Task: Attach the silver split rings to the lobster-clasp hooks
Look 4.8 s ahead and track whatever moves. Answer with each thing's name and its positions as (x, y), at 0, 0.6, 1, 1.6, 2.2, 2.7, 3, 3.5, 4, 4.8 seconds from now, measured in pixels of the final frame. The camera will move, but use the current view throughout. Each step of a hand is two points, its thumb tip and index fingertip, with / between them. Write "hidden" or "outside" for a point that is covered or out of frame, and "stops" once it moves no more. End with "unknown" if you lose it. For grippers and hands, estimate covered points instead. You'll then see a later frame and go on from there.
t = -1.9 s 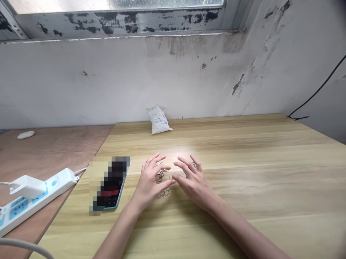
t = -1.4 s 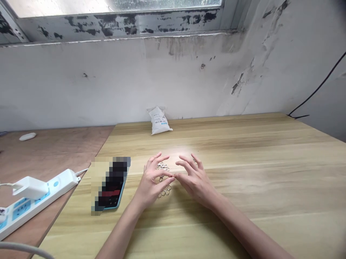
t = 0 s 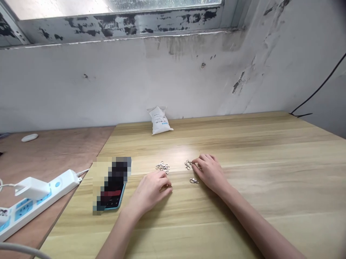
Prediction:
silver lobster-clasp hook: hidden hidden hidden hidden hidden hidden hidden (191, 166) (191, 165) (199, 170)
silver split ring: hidden hidden hidden hidden hidden hidden hidden (166, 182) (169, 181) (175, 178)
left hand: (169, 187)/(170, 190) (171, 186)/(171, 189) (171, 186)/(171, 189) (170, 189)/(170, 190) (169, 179)/(168, 183) (170, 183)/(167, 186) (169, 182)/(168, 183) (169, 184)/(167, 184) (172, 182)/(169, 189) (177, 175)/(171, 188)
right hand: (195, 163)/(193, 165) (189, 165)/(186, 167) (189, 167)/(187, 170) (193, 166)/(191, 170) (197, 169)/(194, 171) (197, 168)/(193, 170) (198, 168)/(192, 169) (199, 169)/(192, 168) (195, 165)/(190, 166) (183, 180)/(176, 179)

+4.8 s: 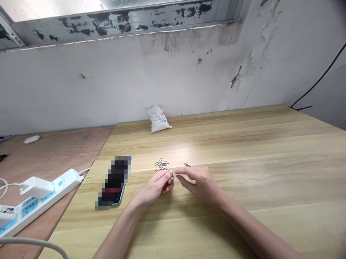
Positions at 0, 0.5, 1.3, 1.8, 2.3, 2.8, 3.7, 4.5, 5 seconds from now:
silver lobster-clasp hook: (197, 165) (203, 169) (196, 174) (194, 174) (193, 174) (194, 175) (194, 176) (194, 176) hidden
left hand: (175, 170)/(168, 184) (176, 172)/(170, 188) (177, 177)/(179, 181) (174, 179)/(177, 181) (174, 175)/(174, 177) (173, 175)/(176, 175) (172, 174)/(174, 176) (172, 173)/(173, 176) (168, 173)/(170, 175)
right hand: (181, 175)/(174, 174) (180, 178)/(177, 184) (182, 176)/(179, 177) (179, 175)/(176, 178) (177, 176)/(178, 179) (177, 172)/(176, 176) (177, 174)/(173, 176) stops

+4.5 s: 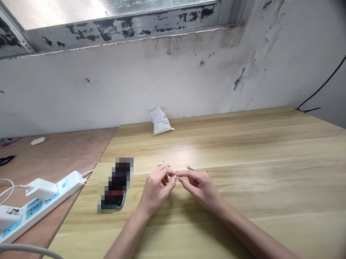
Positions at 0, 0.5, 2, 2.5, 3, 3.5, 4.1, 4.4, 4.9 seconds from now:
silver lobster-clasp hook: (198, 181) hidden (182, 176) (181, 177) (179, 179) stops
silver split ring: (177, 174) (174, 174) (176, 178) (175, 178) (176, 181) stops
right hand: (180, 179)/(175, 178) (183, 182)/(176, 179) (184, 177)/(185, 178) (186, 176)/(183, 177) (185, 176)/(182, 178) stops

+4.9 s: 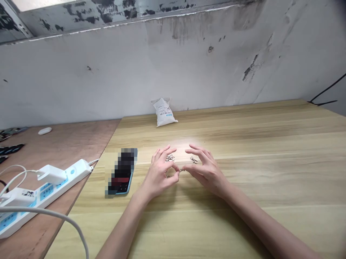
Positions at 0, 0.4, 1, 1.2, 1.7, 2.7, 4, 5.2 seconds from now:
silver lobster-clasp hook: (182, 170) (183, 168) (184, 169) (185, 167) (183, 164) (184, 163) hidden hidden
silver split ring: (179, 171) (180, 168) (181, 170) (183, 168) (180, 164) (180, 164) hidden hidden
silver lobster-clasp hook: (194, 160) (194, 160) (194, 160) (194, 160) (194, 160) hidden (192, 161) (186, 167)
silver split ring: hidden hidden hidden hidden hidden hidden (168, 177) (174, 167)
left hand: (176, 171)/(178, 173) (177, 167)/(181, 168) (180, 170)/(181, 172) (182, 171)/(185, 168) (177, 165)/(179, 167) (177, 165)/(180, 166) (168, 176)/(167, 178) (173, 167)/(178, 165)
right hand: (189, 167)/(183, 169) (191, 165)/(184, 166) (190, 165)/(184, 168) (192, 163)/(186, 165) (191, 162)/(186, 164) (191, 161)/(186, 162) (194, 162)/(195, 165) (189, 167)/(189, 169)

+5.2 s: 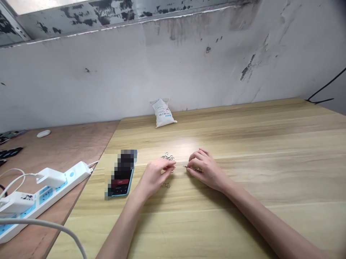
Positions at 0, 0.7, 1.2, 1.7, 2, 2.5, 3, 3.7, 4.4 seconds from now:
silver lobster-clasp hook: (185, 167) (185, 168) (181, 171) (180, 168) (182, 170) (182, 168) (182, 172) (180, 173) (177, 167)
silver split ring: (174, 168) (175, 169) (177, 171) (179, 169) (181, 170) (181, 169) (181, 172) (177, 173) (173, 165)
left hand: (173, 168)/(178, 165) (173, 168)/(176, 170) (176, 170)/(176, 173) (178, 169)/(178, 172) (181, 170)/(181, 172) (180, 168)/(182, 170) (180, 172)/(182, 170) (176, 170)/(176, 174) (170, 163)/(170, 167)
right hand: (189, 167)/(189, 169) (188, 168)/(189, 170) (186, 170)/(185, 172) (181, 176)/(180, 162) (181, 171)/(179, 167) (183, 169)/(180, 169) (183, 171)/(181, 171) (184, 175)/(183, 177) (184, 169)/(184, 172)

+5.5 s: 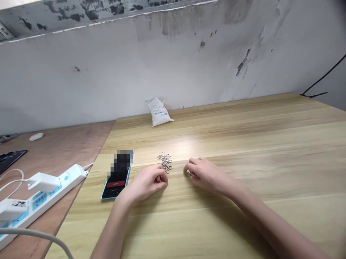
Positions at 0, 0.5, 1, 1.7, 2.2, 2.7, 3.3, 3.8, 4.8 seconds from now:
silver lobster-clasp hook: (190, 175) (187, 176) (189, 180) (182, 171) (178, 169) stops
silver split ring: (165, 183) (169, 178) (171, 170) (171, 170) (173, 169) (174, 170) (175, 170) (176, 170) (173, 169)
left hand: (166, 182)/(166, 187) (168, 179)/(170, 181) (169, 174)/(172, 177) (171, 170)/(171, 173) (171, 169)/(172, 172) (172, 169)/(173, 172) (175, 170)/(174, 172) (177, 169)/(179, 170) (173, 165)/(174, 169)
right hand: (197, 174)/(187, 174) (194, 173)/(189, 177) (198, 181)/(199, 183) (185, 171)/(182, 174) (182, 168)/(181, 171) (181, 167)/(179, 169) (180, 169)/(178, 164) (179, 170)/(175, 169) (180, 170)/(178, 176)

